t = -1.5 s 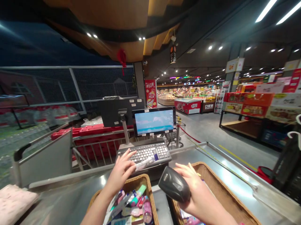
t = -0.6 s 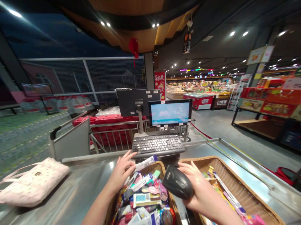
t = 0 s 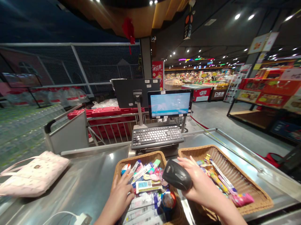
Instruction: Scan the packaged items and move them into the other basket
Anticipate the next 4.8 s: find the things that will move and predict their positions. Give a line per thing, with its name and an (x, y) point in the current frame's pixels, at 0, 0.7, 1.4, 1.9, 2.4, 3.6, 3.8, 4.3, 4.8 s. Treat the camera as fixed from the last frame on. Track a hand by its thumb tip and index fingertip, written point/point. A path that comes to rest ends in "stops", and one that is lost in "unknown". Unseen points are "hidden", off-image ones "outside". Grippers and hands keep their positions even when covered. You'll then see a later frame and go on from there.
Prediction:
black barcode scanner: (177, 176) (253, 165) (257, 159) (256, 160) (241, 158) (202, 160) (197, 160) (182, 156) (171, 160)
pink candy tube with green end: hidden hidden hidden (211, 167) (202, 155) (166, 141) (161, 142) (151, 145) (145, 156)
left hand: (133, 194)/(132, 197) (204, 173)/(206, 165) (210, 179)/(213, 176) (206, 167)/(206, 165) (195, 155)/(194, 154) (159, 142)/(159, 142) (154, 144)/(154, 142) (144, 148)/(144, 146) (138, 160)/(138, 158)
right hand: (184, 188)/(171, 170) (255, 175)/(246, 157) (260, 169)/(249, 152) (258, 168)/(248, 153) (247, 170)/(234, 150) (212, 172)/(195, 155) (206, 172)/(190, 156) (192, 169)/(178, 159) (179, 173)/(171, 168)

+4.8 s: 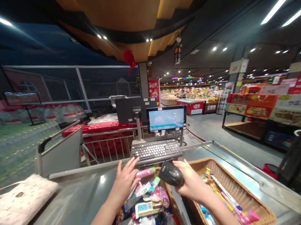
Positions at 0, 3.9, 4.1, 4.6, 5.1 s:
black barcode scanner: (171, 174) (253, 171) stops
left hand: (138, 177)/(138, 175) (210, 189)/(210, 183) (204, 186)/(205, 181) (203, 193)/(203, 186) unknown
right hand: (179, 187)/(171, 182) (259, 183)/(244, 162) stops

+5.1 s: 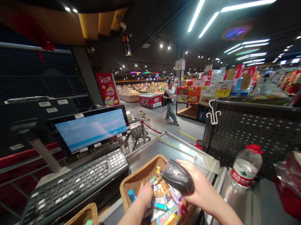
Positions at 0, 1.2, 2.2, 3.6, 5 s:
black barcode scanner: (178, 177) (137, 176) outside outside (173, 171)
blue candy stick: hidden (119, 185) outside outside hidden
right hand: (182, 191)/(171, 170) (140, 189)/(135, 172) outside outside/(110, 220) (177, 184)/(167, 165)

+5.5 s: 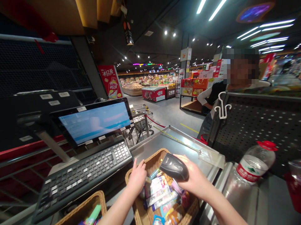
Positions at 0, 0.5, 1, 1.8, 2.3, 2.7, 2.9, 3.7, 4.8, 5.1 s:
black barcode scanner: (174, 167) (171, 171) (164, 166) (106, 192) (82, 223) outside outside outside (172, 170) (174, 166)
yellow candy tube: (148, 180) (148, 185) (130, 180) outside outside outside outside outside outside hidden
left hand: (146, 173)/(148, 176) (140, 181)/(141, 181) (123, 179)/(125, 175) (42, 224)/(47, 217) outside outside outside outside (146, 177)/(148, 178) unknown
right hand: (177, 179)/(168, 159) (174, 183)/(166, 161) (166, 178)/(159, 162) (113, 203)/(104, 193) outside outside outside outside (175, 182)/(167, 163) (176, 177)/(167, 159)

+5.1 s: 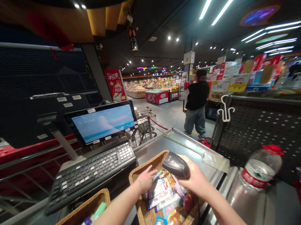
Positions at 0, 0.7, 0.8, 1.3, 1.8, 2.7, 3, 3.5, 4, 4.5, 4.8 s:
black barcode scanner: (176, 166) (176, 163) (175, 163) (177, 163) (179, 163) (180, 165) (180, 162) (163, 158) (126, 178) (103, 198) (94, 208)
small blue candy bottle: (144, 195) (154, 186) (155, 185) (160, 179) (167, 189) (170, 189) (164, 174) (134, 162) (93, 165) (68, 182) (57, 191)
right hand: (178, 176)/(170, 159) (177, 173)/(170, 156) (177, 172)/(169, 156) (179, 173)/(172, 155) (180, 173)/(173, 155) (181, 176)/(174, 157) (181, 172)/(175, 155) (165, 170)/(160, 153) (128, 191)/(122, 172) (107, 211)/(96, 189) (99, 223)/(89, 202)

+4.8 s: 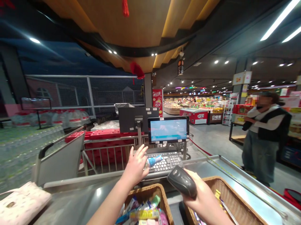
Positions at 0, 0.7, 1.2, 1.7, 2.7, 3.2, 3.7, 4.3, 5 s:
black barcode scanner: (182, 182) (172, 190) (164, 201) (158, 217) (267, 203) (273, 195) (274, 195) (260, 189) (228, 167)
small blue candy bottle: (154, 162) (142, 170) (129, 192) outside hidden hidden hidden hidden hidden
round pink candy pack with yellow top: hidden hidden hidden hidden hidden hidden hidden (213, 179) (190, 159)
right hand: (187, 193)/(177, 176) (176, 203)/(167, 185) (168, 216)/(159, 195) outside/(154, 211) (268, 216)/(256, 198) (276, 205)/(260, 186) (274, 205)/(258, 183) (256, 196)/(247, 180) (231, 176)/(224, 161)

